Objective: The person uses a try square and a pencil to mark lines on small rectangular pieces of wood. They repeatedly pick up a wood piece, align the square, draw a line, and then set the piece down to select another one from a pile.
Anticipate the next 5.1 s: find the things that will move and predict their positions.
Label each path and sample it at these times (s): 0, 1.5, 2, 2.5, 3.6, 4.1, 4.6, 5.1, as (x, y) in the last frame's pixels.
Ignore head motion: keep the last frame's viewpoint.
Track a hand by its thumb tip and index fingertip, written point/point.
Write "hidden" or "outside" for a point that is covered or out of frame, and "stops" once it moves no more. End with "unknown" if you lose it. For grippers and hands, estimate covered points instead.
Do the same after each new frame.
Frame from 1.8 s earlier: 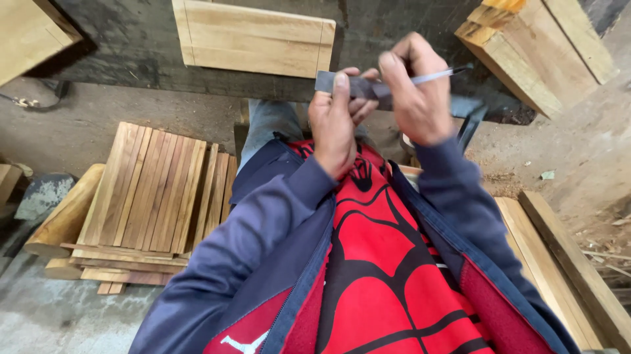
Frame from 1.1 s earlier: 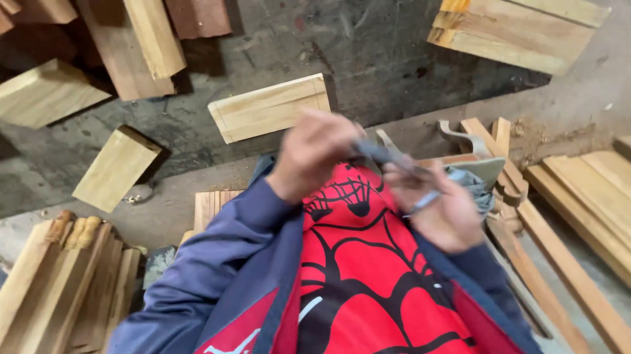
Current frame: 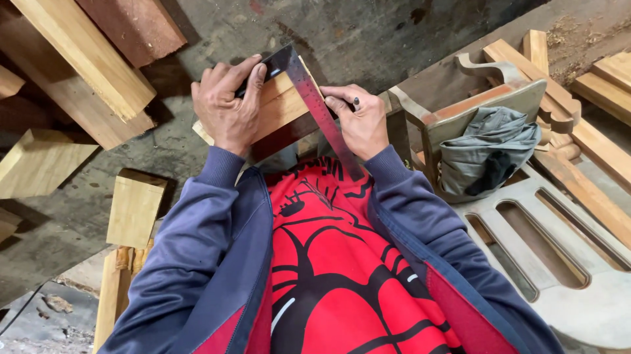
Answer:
small pale wooden block with marked lines: (264, 106) (252, 114) (265, 102) (298, 106) (300, 81) (293, 99) (292, 100) (289, 92)
steel try square with black stock: (312, 96) (415, 157) (459, 171) (450, 139) (579, 99) (458, 88) (481, 64) (313, 53)
pen with black ends: (355, 103) hidden (464, 199) (429, 175) (523, 190) (453, 171) (451, 157) (364, 123)
left hand: (262, 66)/(259, 58) (363, 201)/(371, 192) (283, 113)/(260, 103) (288, 132)/(288, 93) (288, 107)/(269, 82) (266, 105)/(276, 99) (282, 114)/(284, 105) (337, 130)/(310, 90)
right hand: (329, 97)/(322, 90) (389, 204)/(381, 150) (472, 171)/(466, 160) (434, 149)/(426, 133) (519, 159)/(533, 144) (448, 146)/(454, 126) (442, 138)/(451, 127) (334, 116)/(338, 104)

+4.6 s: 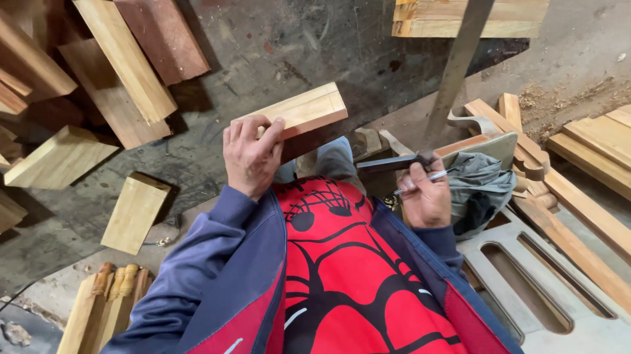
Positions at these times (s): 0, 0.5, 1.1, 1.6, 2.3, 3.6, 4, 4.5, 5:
small pale wooden block with marked lines: (288, 118) (285, 110) (283, 91) (286, 87) stops
steel try square with black stock: (443, 106) (309, 88) (316, 78) stops
pen with black ends: (422, 181) (348, 148) (353, 142) (355, 139) (374, 140) (368, 141) (365, 132) stops
left hand: (279, 132)/(281, 124) (324, 148)/(303, 114) (316, 127)/(320, 114) (319, 125)/(323, 114) stops
right hand: (415, 165)/(421, 155) (323, 141)/(327, 131) (331, 132)/(330, 133) (331, 128)/(329, 129) (375, 118)/(355, 122) (353, 127)/(349, 127) (336, 121)/(330, 124) stops

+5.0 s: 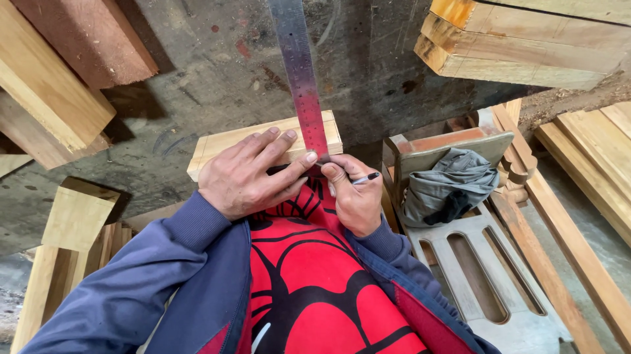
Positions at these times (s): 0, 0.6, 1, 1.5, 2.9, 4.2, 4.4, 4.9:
small pale wooden block with marked lines: (265, 144) (263, 147) (259, 151) (261, 151) (268, 147) (232, 131) (244, 132) (268, 139)
steel try square with black stock: (308, 103) (307, 108) (306, 111) (308, 110) outside (291, 128) (285, 132) (313, 146)
pen with black ends: (357, 181) (370, 196) (351, 189) (356, 195) hidden (362, 155) (358, 115) (355, 75)
left hand: (306, 174)/(309, 160) (304, 177)/(306, 162) (302, 178)/(305, 163) (305, 180)/(306, 164) (250, 152)/(275, 148) (220, 119)/(221, 106) (234, 120)/(236, 108) (255, 132)/(253, 120)
right hand: (326, 160)/(319, 163) (364, 170)/(340, 159) (331, 176)/(341, 167) (339, 182)/(343, 178) outside (334, 145)/(331, 141) (315, 110)/(315, 86) (315, 106)/(309, 88)

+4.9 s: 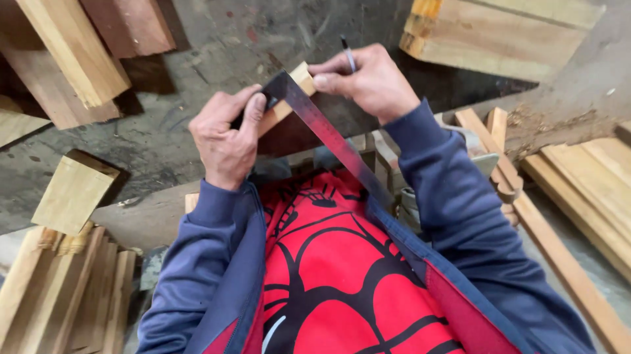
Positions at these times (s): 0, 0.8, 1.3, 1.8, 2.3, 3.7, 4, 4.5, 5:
small pale wooden block with marked lines: (270, 110) (273, 116) (275, 117) (274, 117) (274, 118) (250, 131) (249, 123) (273, 118) (258, 110)
steel try square with black stock: (311, 116) (320, 123) (321, 124) (319, 121) (319, 122) (303, 123) (298, 116) (413, 64) (285, 86)
pen with black ends: (350, 59) hidden hidden hidden hidden (339, 125) (369, 79) (421, 125) (345, 103)
left hand: (260, 97)/(259, 89) (269, 104)/(268, 95) (270, 105)/(270, 97) (269, 103)/(269, 96) (268, 103)/(269, 96) (258, 102)/(255, 94) (254, 99)/(256, 93) (280, 155)/(253, 123) (236, 99)/(233, 90)
right hand: (314, 85)/(310, 71) (316, 79)/(304, 69) (315, 79)/(312, 78) (317, 81)/(306, 71) (315, 82)/(307, 72) (322, 123)/(316, 113) (346, 84)/(338, 103) (396, 114)/(387, 122) (320, 101)/(324, 97)

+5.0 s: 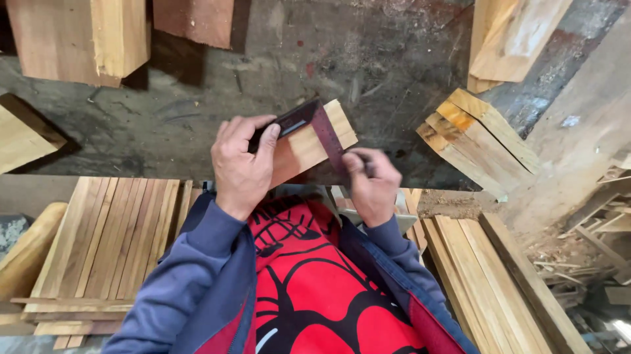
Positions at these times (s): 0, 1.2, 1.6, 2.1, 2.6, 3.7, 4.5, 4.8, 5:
small pale wooden block with marked lines: (296, 148) (300, 141) (300, 141) (300, 142) (301, 140) (309, 142) stops
steel try square with black stock: (325, 133) (329, 123) (328, 122) (328, 123) (331, 125) (336, 129) (334, 127) (336, 135) (392, 238)
pen with black ends: (369, 167) (373, 142) (374, 142) (373, 143) (413, 136) (385, 170) (373, 149) (427, 190) (404, 277)
left hand: (277, 128)/(277, 118) (284, 116)/(284, 105) (284, 116)/(284, 105) (285, 116)/(284, 105) (289, 117)/(283, 106) (292, 119)/(288, 110) (294, 119)/(288, 109) (285, 130)/(284, 125) (339, 240)/(349, 232)
right hand: (347, 156)/(350, 153) (349, 129)/(352, 120) (349, 129)/(352, 120) (348, 129)/(352, 120) (417, 121)/(388, 118) (374, 163)/(372, 160) (362, 145)/(358, 139) (412, 170)/(396, 178) (428, 236)/(377, 230)

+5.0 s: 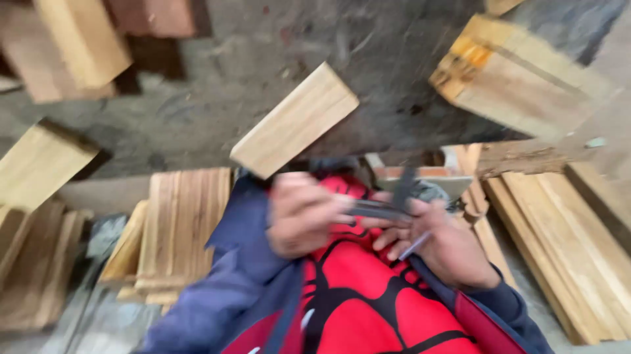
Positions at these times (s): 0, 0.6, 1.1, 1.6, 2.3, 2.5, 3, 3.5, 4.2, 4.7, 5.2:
small pale wooden block with marked lines: (295, 120) (286, 126) (279, 127) (270, 107) (291, 120) (321, 109) (340, 113) (321, 116) (324, 114) stops
steel try square with black stock: (396, 205) (501, 237) (474, 205) (456, 209) (559, 240) (434, 149) (362, 86) (354, 105) stops
pen with black ends: (415, 246) (476, 251) (469, 227) (456, 236) (525, 264) (451, 197) (372, 132) (368, 139) (374, 142) stops
left hand: (332, 212)/(344, 202) (292, 133)/(266, 118) (249, 150)/(259, 137) (285, 156)/(266, 142) (290, 161)/(274, 114) (301, 152)/(290, 95) (352, 159)/(360, 100) (331, 135)/(360, 118) stops
right hand: (440, 199)/(385, 197) (490, 230)/(491, 220) (476, 205)/(466, 198) (447, 213)/(451, 199) (534, 240)/(558, 240) (434, 178)/(445, 166) (350, 119)/(353, 114) (354, 125)/(353, 118) (360, 129)/(357, 122) stops

